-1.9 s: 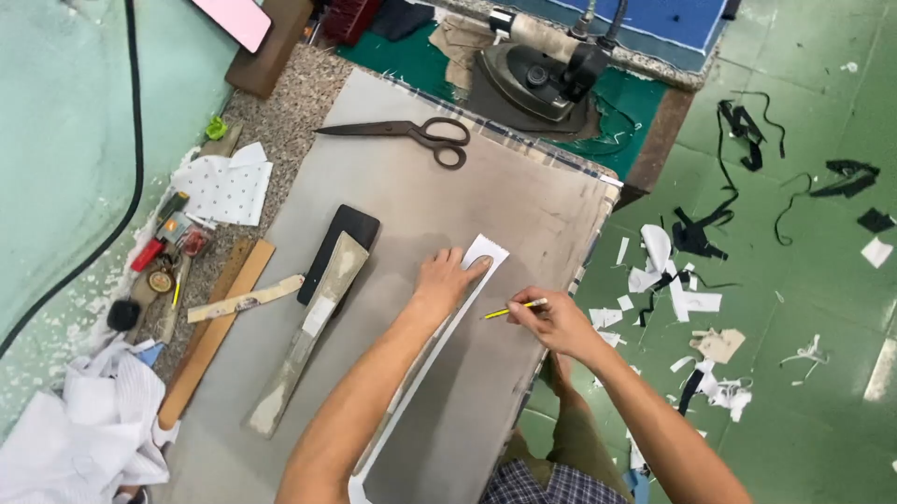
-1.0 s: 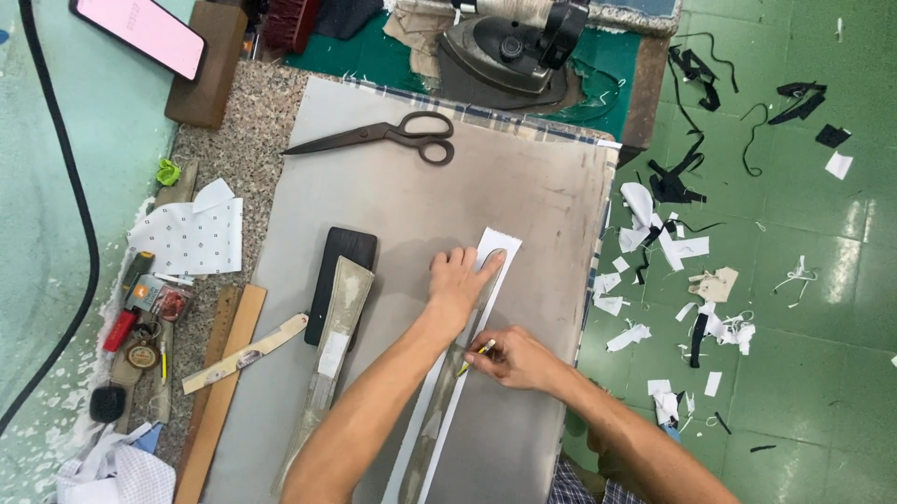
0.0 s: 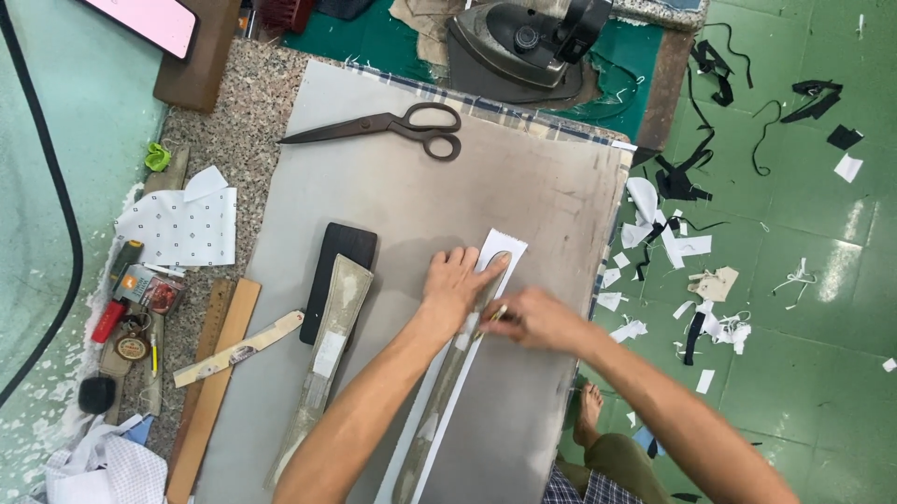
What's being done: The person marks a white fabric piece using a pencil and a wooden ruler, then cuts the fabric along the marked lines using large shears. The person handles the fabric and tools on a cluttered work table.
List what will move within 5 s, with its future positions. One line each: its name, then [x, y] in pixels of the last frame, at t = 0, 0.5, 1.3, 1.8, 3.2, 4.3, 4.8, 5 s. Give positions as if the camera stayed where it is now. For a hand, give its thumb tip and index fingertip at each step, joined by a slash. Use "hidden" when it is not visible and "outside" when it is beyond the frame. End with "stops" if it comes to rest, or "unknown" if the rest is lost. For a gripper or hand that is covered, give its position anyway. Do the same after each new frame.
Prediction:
yellow pencil: [491, 322] [533, 260] [514, 271] [585, 223] [234, 369] [264, 363] [328, 224] [369, 220]
light orange wooden ruler: [214, 391] [214, 391] [214, 391] [214, 391] [229, 380] [273, 390] [289, 365] [289, 365]
short cream template strip: [238, 350] [238, 350] [238, 350] [238, 350] [238, 350] [238, 350] [378, 148] [382, 171]
left hand: [457, 326]/[507, 257] [453, 319]/[503, 259] [452, 325]/[506, 260] [482, 282]/[510, 256] [321, 480]/[303, 499] [330, 464]/[301, 495] stops
right hand: [479, 336]/[481, 327] [520, 265]/[520, 258] [506, 281]/[504, 272] [563, 221]/[565, 227] [237, 354]/[247, 346] [271, 374]/[280, 353] [350, 216]/[330, 217] [383, 210]/[367, 205]

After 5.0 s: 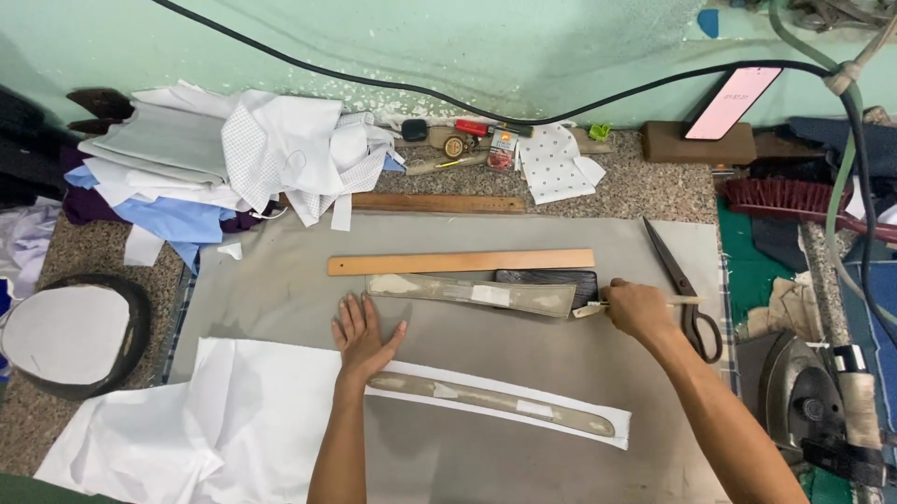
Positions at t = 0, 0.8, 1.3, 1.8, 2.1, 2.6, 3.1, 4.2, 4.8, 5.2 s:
yellow pencil: [597, 302] [488, 196] [527, 359] [409, 448] [389, 405] [395, 395] [397, 394] [401, 395] [393, 411] [384, 421]
dark brown wooden ruler: [432, 203] [428, 207] [420, 311] [97, 365] [169, 366] [148, 362] [42, 365] [236, 352] stops
short cream template strip: [638, 302] [537, 245] stops
left hand: [407, 321]/[366, 299] [403, 321]/[365, 301] [423, 364]/[409, 315] [152, 362]/[147, 324] [258, 395]/[274, 369] [196, 355]/[190, 324] [101, 356]/[59, 342] [305, 376]/[321, 361] stops
right hand: [611, 314]/[610, 298] [493, 209]/[494, 193] [548, 353]/[512, 341] [408, 442]/[420, 404] [381, 386]/[387, 380] [377, 381]/[396, 374] [379, 379]/[397, 375] [386, 384]/[399, 373] [389, 396]/[395, 382] [377, 403]/[374, 404]

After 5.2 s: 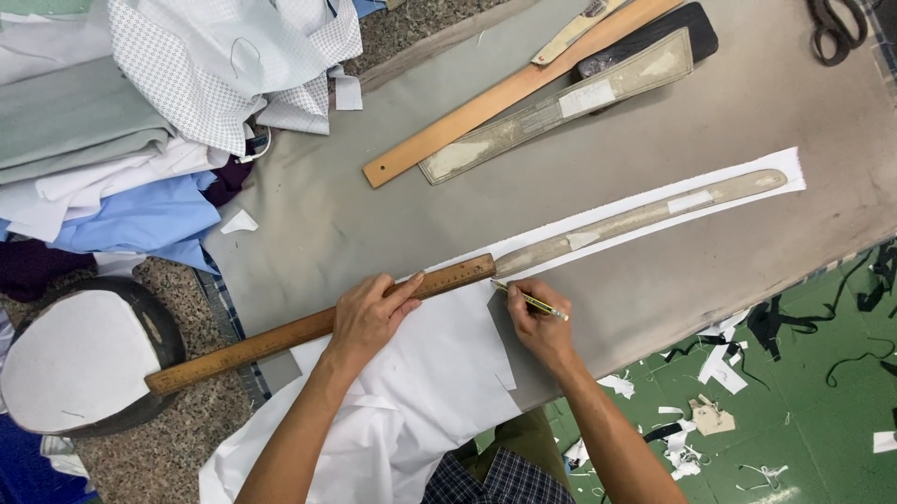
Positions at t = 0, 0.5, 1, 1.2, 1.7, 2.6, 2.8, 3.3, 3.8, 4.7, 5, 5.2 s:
yellow pencil: [531, 301] [528, 301] [656, 306] [690, 233] [740, 199] [836, 190] [815, 197] [818, 195] [830, 196] [822, 187] [811, 183] [815, 182]
long narrow beige template: [636, 218] [636, 218] [636, 218] [636, 218] [627, 215] [606, 224] [600, 227] [616, 215] [620, 215] [597, 229] stops
dark brown wooden ruler: [321, 325] [321, 325] [298, 280] [317, 226] [326, 218] stops
left hand: [416, 302]/[422, 280] [416, 302]/[423, 279] [403, 247]/[408, 224] [410, 210]/[406, 186] [496, 292]/[445, 286] [644, 263]/[601, 233] [629, 264]/[587, 236] [632, 261]/[584, 232] [639, 260]/[586, 232] [638, 264]/[585, 234] [629, 268]/[583, 238] [625, 270]/[577, 240]
right hand: [512, 288]/[508, 292] [510, 287]/[507, 290] [633, 273]/[618, 266] [678, 229]/[668, 218] [717, 217]/[711, 187] [798, 194]/[817, 166] [783, 200]/[796, 174] [789, 194]/[794, 173] [807, 192]/[809, 176] [790, 189]/[793, 172] [778, 184]/[781, 171] [780, 184]/[783, 173]

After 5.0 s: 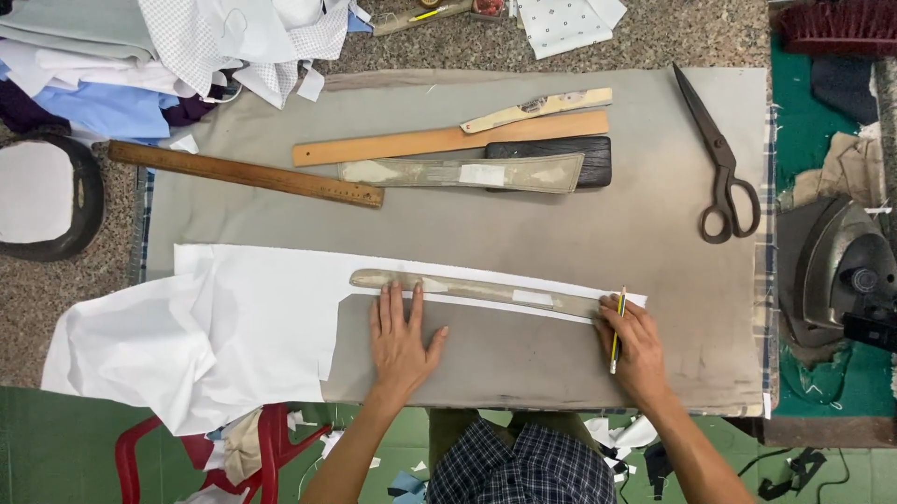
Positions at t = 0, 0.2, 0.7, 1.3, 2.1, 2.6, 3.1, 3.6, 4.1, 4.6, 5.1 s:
yellow pencil: [617, 332] [618, 332] [620, 331] [546, 314] [352, 249] [335, 251] [376, 253] [484, 269] [403, 317] [382, 309] [404, 305]
long narrow beige template: [488, 291] [488, 292] [494, 291] [503, 290] [509, 295] stops
left hand: [447, 328]/[421, 286] [445, 329]/[418, 286] [445, 329]/[418, 287] [429, 320]/[398, 281] [419, 326]/[395, 285] [414, 327]/[397, 282] [418, 322]/[410, 285] [416, 321]/[414, 283] [382, 272]/[420, 280] [392, 268]/[424, 283] [378, 262]/[421, 282]
right hand: [597, 320]/[598, 310] [596, 321]/[597, 313] [598, 321]/[600, 310] [531, 305]/[524, 299] [339, 259]/[349, 255] [322, 260]/[334, 258] [362, 262]/[364, 258] [468, 276]/[464, 272] [393, 310]/[392, 309] [369, 298]/[373, 298] [407, 308]/[410, 307]

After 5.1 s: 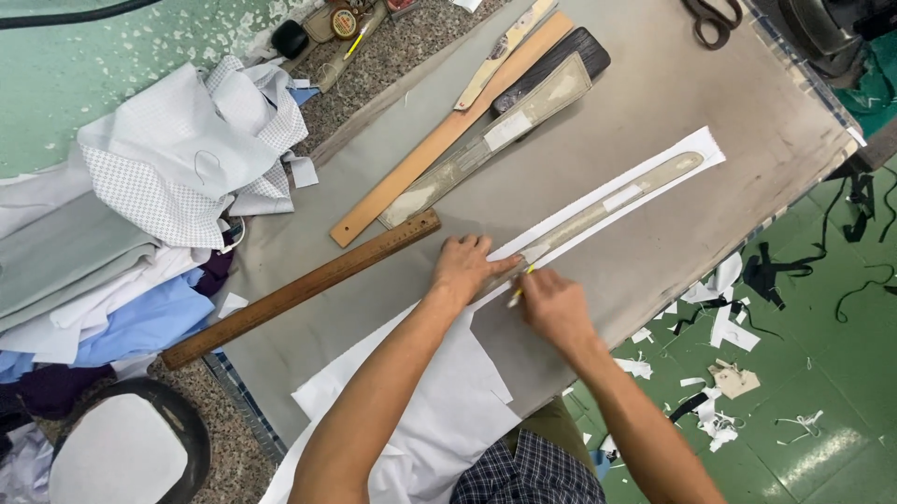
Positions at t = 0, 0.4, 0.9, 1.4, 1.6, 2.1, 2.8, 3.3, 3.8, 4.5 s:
yellow pencil: [520, 288] [478, 347] [506, 305] [690, 226] [665, 225] [493, 237] [489, 252] [741, 114] [698, 155] [604, 202]
long narrow beige template: [582, 223] [582, 223] [582, 223] [582, 223] [582, 223] [582, 223] [582, 223] [582, 223] [538, 215] [493, 173]
left hand: [470, 272]/[518, 260] [471, 268]/[516, 256] [477, 269]/[513, 261] [476, 277]/[514, 261] [489, 293]/[519, 261] [537, 273]/[512, 260] [550, 279]/[528, 262] [545, 276]/[538, 254] [533, 243]/[521, 241] [494, 313]/[451, 290]
right hand: [525, 288]/[526, 286] [462, 346]/[457, 343] [492, 303]/[492, 304] [684, 216]/[678, 220] [656, 216]/[652, 223] [485, 246]/[484, 242] [483, 268]/[481, 261] [735, 134]/[724, 124] [693, 181]/[694, 159] [595, 237]/[595, 211]

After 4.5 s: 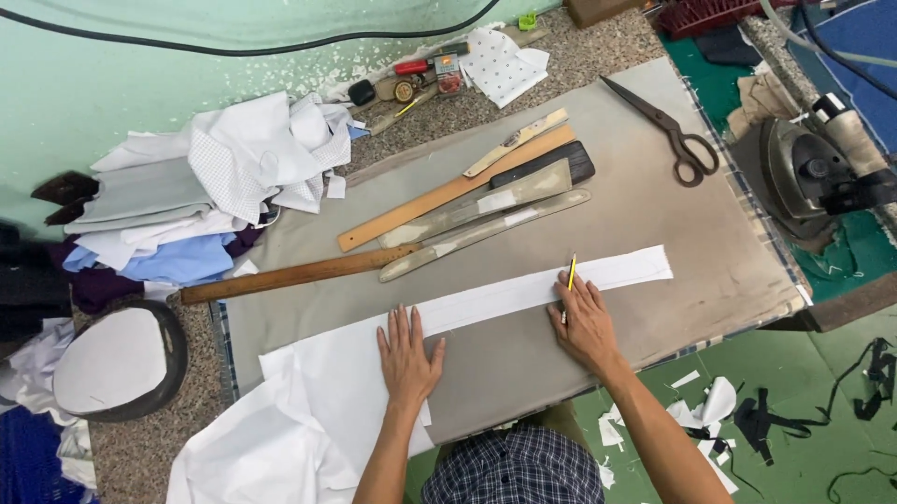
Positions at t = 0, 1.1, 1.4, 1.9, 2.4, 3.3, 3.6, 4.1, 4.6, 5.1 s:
yellow pencil: [570, 283] [562, 200] stops
large dark shears: [669, 127] [666, 119] [663, 154] [466, 418] [409, 400] [413, 395] [441, 417] [626, 423] [721, 348] [684, 284]
left hand: [443, 341]/[416, 311] [533, 345]/[499, 316] [426, 364]/[389, 344] [390, 347]/[370, 321] [384, 349]/[362, 325] [389, 350]/[369, 326] [389, 352]/[366, 329] [407, 339]/[376, 316] [491, 313]/[455, 291] [484, 307]/[446, 288]
right hand: [549, 307]/[556, 286] [692, 154]/[684, 129] [658, 184]/[684, 165] [486, 464]/[485, 458] [409, 428]/[417, 438] [414, 419]/[422, 435] [449, 448]/[447, 446] [633, 481]/[607, 455] [716, 410]/[706, 392] [695, 333]/[696, 327]

